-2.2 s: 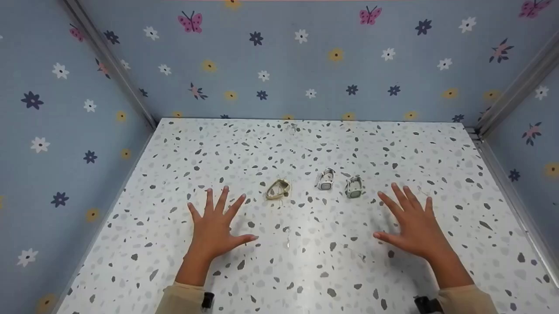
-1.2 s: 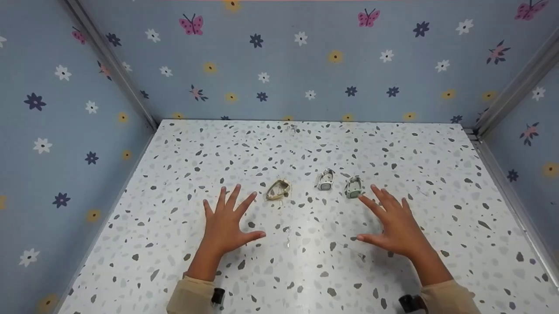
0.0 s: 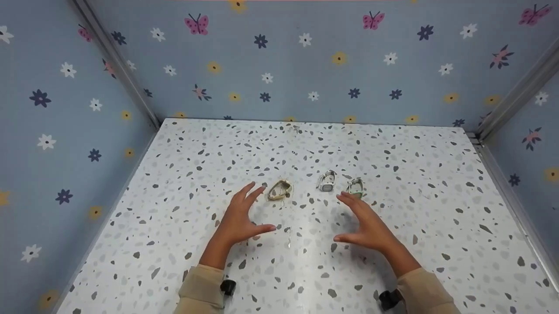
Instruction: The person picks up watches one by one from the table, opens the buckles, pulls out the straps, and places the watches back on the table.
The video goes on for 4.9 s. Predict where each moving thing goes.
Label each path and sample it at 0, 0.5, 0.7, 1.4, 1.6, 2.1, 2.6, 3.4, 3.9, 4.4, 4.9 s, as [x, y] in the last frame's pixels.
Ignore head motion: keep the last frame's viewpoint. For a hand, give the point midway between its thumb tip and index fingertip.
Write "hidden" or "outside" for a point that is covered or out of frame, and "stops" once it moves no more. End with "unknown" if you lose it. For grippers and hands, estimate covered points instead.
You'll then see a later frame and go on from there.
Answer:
cream-strapped wristwatch: [279, 191] [279, 191] [279, 191] [279, 191] [279, 191] [281, 191] [279, 194] [289, 193] [300, 194] [309, 200] [316, 199]
left hand: [264, 203] [266, 198] [266, 195] [265, 185] [265, 183] [267, 183] [264, 186] [273, 187] [282, 188] [291, 193] [298, 193]
right hand: [329, 213] [320, 209] [316, 207] [307, 198] [305, 196] [301, 192] [299, 190] [304, 192] [309, 191] [313, 193] [320, 190]

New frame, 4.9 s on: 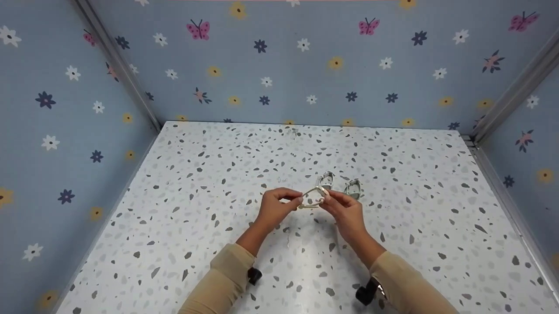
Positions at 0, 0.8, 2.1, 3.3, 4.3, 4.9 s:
cream-strapped wristwatch: [314, 198] [316, 202] [312, 208] [316, 214] [320, 213] [322, 214]
left hand: [296, 193] [304, 199] [300, 197] [304, 203] [306, 203] [314, 208]
right hand: [318, 190] [320, 195] [312, 205] [317, 210] stops

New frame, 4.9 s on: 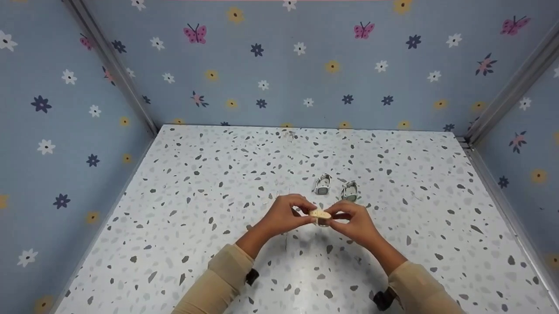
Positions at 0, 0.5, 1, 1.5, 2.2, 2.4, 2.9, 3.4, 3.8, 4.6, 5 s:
left hand: [311, 210] [310, 211] [308, 209] [305, 208] [308, 209] [305, 208] [304, 208] [304, 207] [304, 205] [302, 193] [301, 201]

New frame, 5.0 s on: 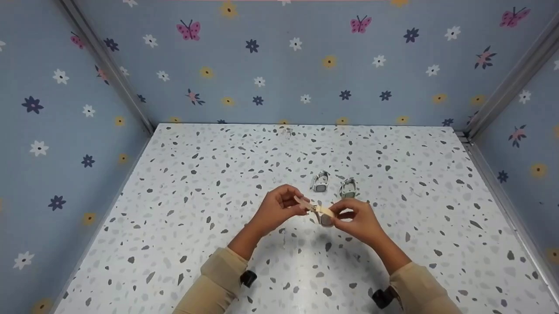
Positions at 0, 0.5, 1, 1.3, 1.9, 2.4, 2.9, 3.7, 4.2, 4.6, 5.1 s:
right hand: [323, 211] [323, 213] [318, 213] [318, 208] [312, 206] [311, 206] [314, 208] [317, 209] stops

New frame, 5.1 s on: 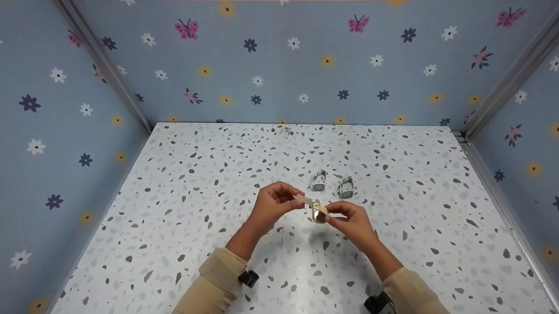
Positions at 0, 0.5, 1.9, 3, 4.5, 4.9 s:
left hand: [295, 195] [297, 193] [307, 206] stops

